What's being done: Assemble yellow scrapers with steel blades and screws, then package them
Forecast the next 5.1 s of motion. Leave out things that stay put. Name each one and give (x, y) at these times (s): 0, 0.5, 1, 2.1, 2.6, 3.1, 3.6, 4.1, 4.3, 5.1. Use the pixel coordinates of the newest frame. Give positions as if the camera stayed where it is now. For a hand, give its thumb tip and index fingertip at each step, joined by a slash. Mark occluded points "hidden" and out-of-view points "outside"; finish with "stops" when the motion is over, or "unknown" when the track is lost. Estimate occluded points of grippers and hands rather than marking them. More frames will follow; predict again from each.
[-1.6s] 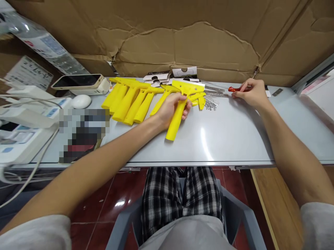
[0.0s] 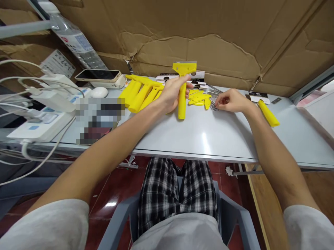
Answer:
yellow scraper with steel blade: (183, 87) (188, 98) (191, 103) stops
small steel screw: hidden hidden (212, 87) (204, 94) stops
left hand: (191, 72)/(189, 80) (197, 92)/(194, 85) (203, 100)/(202, 93) (205, 95)/(198, 91) (203, 97)/(198, 94) (204, 97)/(199, 93) (205, 95)/(199, 91) (204, 96)/(200, 90) (206, 96)/(200, 92) (205, 97)/(199, 93)
right hand: (218, 107)/(215, 105) (213, 110)/(210, 111) (212, 89)/(211, 91) (207, 91)/(202, 96) (205, 92)/(202, 97) (206, 93)/(202, 97) (206, 94)/(203, 96) stops

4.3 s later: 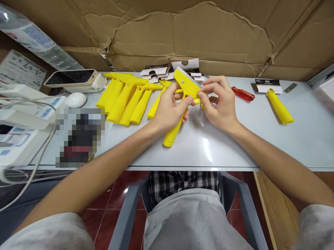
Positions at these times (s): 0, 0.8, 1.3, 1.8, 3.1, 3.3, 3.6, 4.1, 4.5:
yellow scraper with steel blade: (182, 106) (181, 105) (182, 106) (181, 105) (182, 108) (182, 108) (180, 107) (184, 95) (183, 96)
left hand: (198, 96)/(191, 90) (198, 97)/(191, 92) (198, 97)/(190, 92) (200, 96)/(191, 89) (196, 101)/(194, 92) (194, 100)/(195, 93) (193, 106)/(187, 87) (184, 104)/(192, 87) (185, 106)/(194, 93)
right hand: (198, 94)/(198, 92) (198, 92)/(198, 92) (198, 93)/(199, 93) (198, 92)/(200, 92) (196, 98)/(200, 89) (198, 98)/(201, 89) (200, 95)/(203, 90) (219, 105)/(218, 102) (215, 108)/(215, 107)

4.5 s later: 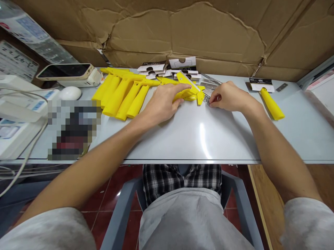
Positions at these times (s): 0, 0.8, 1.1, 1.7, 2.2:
yellow scraper with steel blade: (181, 92) (181, 99) (187, 104) (187, 107) (187, 107)
small steel screw: hidden (209, 91) (206, 85) (201, 90) (200, 91)
left hand: (183, 102)/(191, 89) (189, 93)/(191, 78) (195, 98)/(196, 86) (198, 101)/(199, 89) (197, 103)/(199, 89)
right hand: (212, 105)/(212, 105) (208, 96)/(212, 95) (203, 87)/(207, 85) (199, 92)/(202, 91) (197, 92)/(201, 90)

